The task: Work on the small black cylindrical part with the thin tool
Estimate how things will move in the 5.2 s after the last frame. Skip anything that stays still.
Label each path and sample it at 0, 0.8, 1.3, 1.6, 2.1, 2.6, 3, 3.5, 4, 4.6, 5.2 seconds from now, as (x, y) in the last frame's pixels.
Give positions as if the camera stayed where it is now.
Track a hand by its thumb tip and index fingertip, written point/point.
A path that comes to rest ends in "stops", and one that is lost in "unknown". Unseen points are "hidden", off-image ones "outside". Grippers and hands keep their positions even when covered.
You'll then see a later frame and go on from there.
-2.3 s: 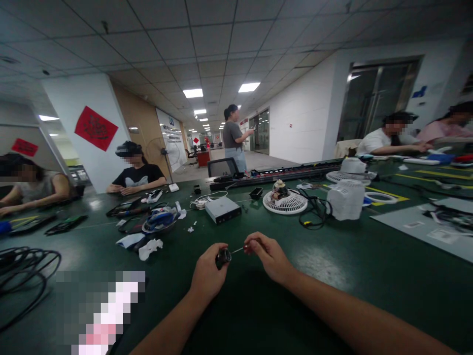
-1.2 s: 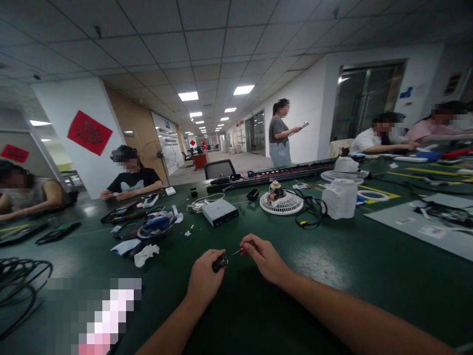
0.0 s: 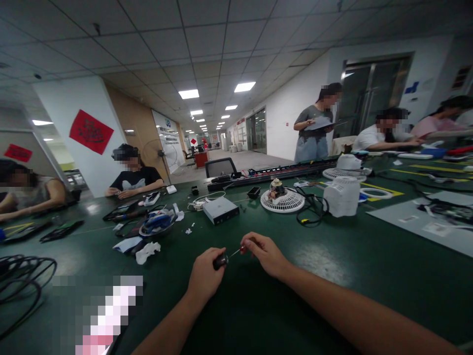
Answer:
small black cylindrical part: (220, 261) (221, 262) (219, 259) (223, 262) (229, 268) (231, 268) (234, 269) (231, 262) (224, 256) (221, 257) (218, 258)
thin red-handled screwdriver: (239, 249) (240, 250) (266, 248) (265, 244) (259, 246) (258, 243) (258, 242) (259, 244) (264, 241) (240, 248) (238, 250)
small round metal-rimmed cap: (225, 259) (241, 261) (239, 262) (237, 262) (235, 264) (238, 263) (238, 266) (234, 260) (227, 254) (225, 255) (223, 257)
left hand: (221, 264)/(227, 248) (223, 264)/(230, 249) (221, 262)/(225, 246) (226, 265)/(230, 247) (232, 271)/(237, 247) (236, 273)/(240, 249) (236, 274)/(242, 251) (232, 270)/(238, 247) (225, 261)/(227, 240) (223, 261)/(227, 249) (222, 261)/(223, 253)
right hand: (244, 240)/(241, 246) (245, 238)/(243, 245) (241, 263)/(242, 258) (243, 256)/(237, 251) (240, 263)/(234, 260) (240, 260)/(237, 262) (240, 268)/(241, 268) (244, 269)/(235, 267) (250, 250)/(234, 240) (244, 249)/(245, 243) (243, 248)/(238, 247)

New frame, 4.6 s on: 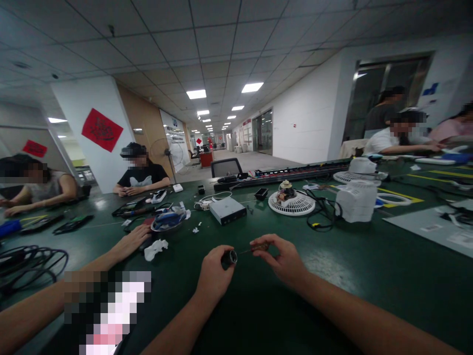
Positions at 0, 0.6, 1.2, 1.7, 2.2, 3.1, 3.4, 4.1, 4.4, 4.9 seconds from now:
small black cylindrical part: (229, 258) (226, 259) (226, 261) (228, 261) (228, 261) (227, 261) (228, 262) (237, 270) (239, 272) (231, 258)
thin red-handled screwdriver: (251, 249) (248, 252) (246, 250) (256, 246) (269, 248) (280, 242) (275, 245) (270, 242) (267, 244) (261, 247)
small round metal-rimmed cap: (233, 256) (231, 258) (231, 258) (240, 261) hidden hidden hidden (243, 268) (240, 263) (236, 254)
left hand: (231, 262)/(235, 250) (229, 262)/(231, 254) (230, 263)/(231, 255) (226, 265)/(234, 253) (226, 265)/(231, 251) (228, 264)/(230, 250) (229, 265)/(232, 251) (242, 273)/(249, 260) (238, 273)/(252, 262) (234, 261)/(235, 241)
right hand: (255, 251)/(255, 245) (253, 250)/(247, 248) (252, 247)/(249, 248) (261, 244)/(258, 244) (243, 270)/(240, 265) (251, 254)/(247, 247) (250, 261)/(247, 257) (245, 266)/(244, 267) (248, 265)/(253, 260) (267, 234)/(259, 231)

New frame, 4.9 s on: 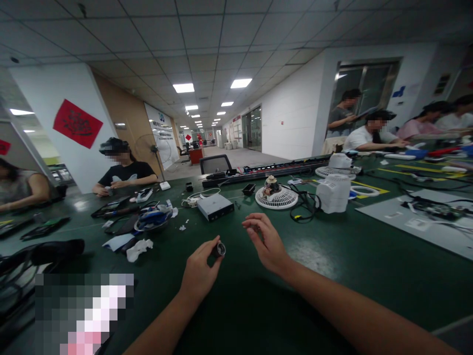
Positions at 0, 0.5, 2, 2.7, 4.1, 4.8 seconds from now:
small black cylindrical part: (217, 253) (218, 256) (217, 256) (214, 254) (226, 268) (227, 267)
thin red-handled screwdriver: (245, 241) (238, 244) (235, 243) hidden hidden hidden
small round metal-rimmed cap: (221, 249) (222, 253) (223, 253) (244, 282) (233, 263) (232, 263)
left hand: (220, 256)/(221, 237) (221, 259)/(223, 239) (221, 260)/(224, 242) (216, 257)/(219, 239) (229, 274)/(235, 247) (231, 271)/(236, 247)
right hand: (250, 228)/(243, 226) (241, 239)/(237, 240) (239, 239)/(238, 242) (240, 263)/(238, 263) (234, 263)/(237, 258) (236, 260)/(238, 259)

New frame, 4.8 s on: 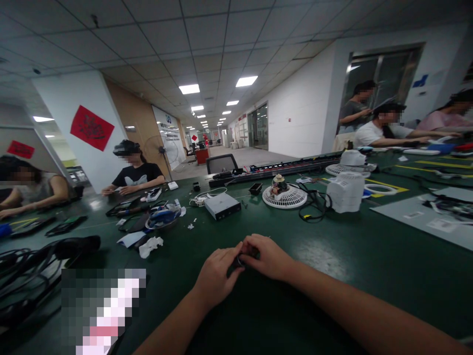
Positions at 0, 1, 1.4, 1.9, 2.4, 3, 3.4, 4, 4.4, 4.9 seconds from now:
small black cylindrical part: (236, 265) (221, 248) (223, 251) (222, 250) (223, 252) (227, 255) (233, 254) (231, 261) (233, 259) (235, 264)
thin red-handled screwdriver: hidden hidden (243, 242) (241, 244) (259, 234) (268, 245) hidden hidden hidden hidden
small round metal-rimmed cap: (240, 261) (224, 245) (227, 249) (227, 247) (231, 249) (235, 251) (239, 253) (238, 257) (240, 255) (242, 262)
left hand: (240, 269)/(244, 245) (225, 251)/(223, 231) (227, 254)/(225, 234) (227, 254)/(226, 234) (226, 256)/(228, 236) (225, 259)/(233, 240) (235, 260)/(236, 238) (237, 265)/(241, 240) (237, 266)/(241, 241) (237, 271)/(245, 248)
right hand: (244, 259)/(246, 257) (254, 238)/(247, 230) (249, 241)/(245, 240) (247, 243)/(243, 243) (257, 234)/(253, 237) (243, 268)/(240, 264) (243, 256)/(241, 253) (244, 259)/(240, 260) (245, 255)/(240, 252) (244, 262)/(247, 258)

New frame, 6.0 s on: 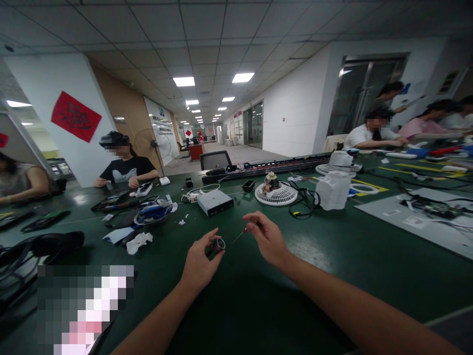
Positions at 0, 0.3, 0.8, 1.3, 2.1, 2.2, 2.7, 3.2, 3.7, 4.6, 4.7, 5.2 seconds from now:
small black cylindrical part: (215, 248) (219, 248) (220, 248) (220, 249) (222, 252) (223, 254) (218, 251) (219, 252) (221, 252) (225, 260) stops
thin red-handled screwdriver: (242, 233) (239, 237) (241, 236) (238, 236) (254, 239) (255, 239) (264, 241) (260, 238) hidden hidden hidden (258, 233)
small round metal-rimmed cap: (220, 245) (224, 247) (225, 247) (224, 248) (230, 256) (231, 257) (230, 254) (229, 252) (227, 250) (231, 257) stops
left hand: (220, 251)/(218, 228) (223, 255)/(222, 231) (223, 256)/(224, 232) (222, 257)/(224, 233) (216, 256)/(228, 239) (215, 256)/(229, 239) (215, 255)/(223, 237) (217, 256)/(224, 236) (222, 257)/(229, 235) (225, 263)/(236, 242) (224, 264)/(236, 242) (226, 263)/(232, 245)
right hand: (247, 223)/(244, 221) (243, 229)/(241, 230) (245, 228)/(243, 229) (241, 232)/(240, 234) (244, 230)/(242, 233) (243, 233)/(238, 235) (235, 255)/(238, 252) (233, 254)/(232, 251) (232, 257)/(230, 249) (235, 255)/(238, 250) (234, 257)/(237, 245) (233, 256)/(232, 255)

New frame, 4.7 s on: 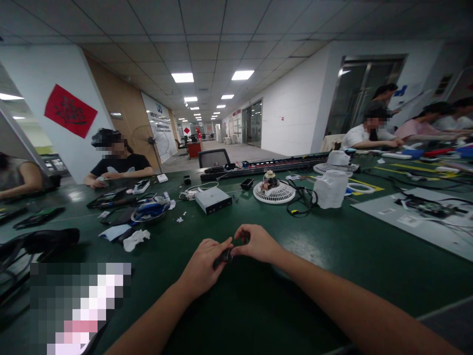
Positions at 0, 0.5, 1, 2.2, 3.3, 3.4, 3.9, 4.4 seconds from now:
small black cylindrical part: (222, 257) (220, 255) (223, 258) (221, 257) (214, 245) stops
thin red-handled screwdriver: hidden (256, 231) hidden (258, 233) (233, 235) stops
small round metal-rimmed cap: (229, 254) (227, 252) (229, 256) (227, 255) (219, 243) stops
left hand: (222, 261)/(234, 240) (224, 261)/(230, 243) (225, 262)/(233, 248) (225, 261)/(231, 247) (216, 250)/(217, 233) stops
right hand: (232, 254)/(235, 243) (231, 253)/(230, 253) (233, 253)/(233, 253) (231, 256)/(232, 250) (238, 231)/(235, 230) stops

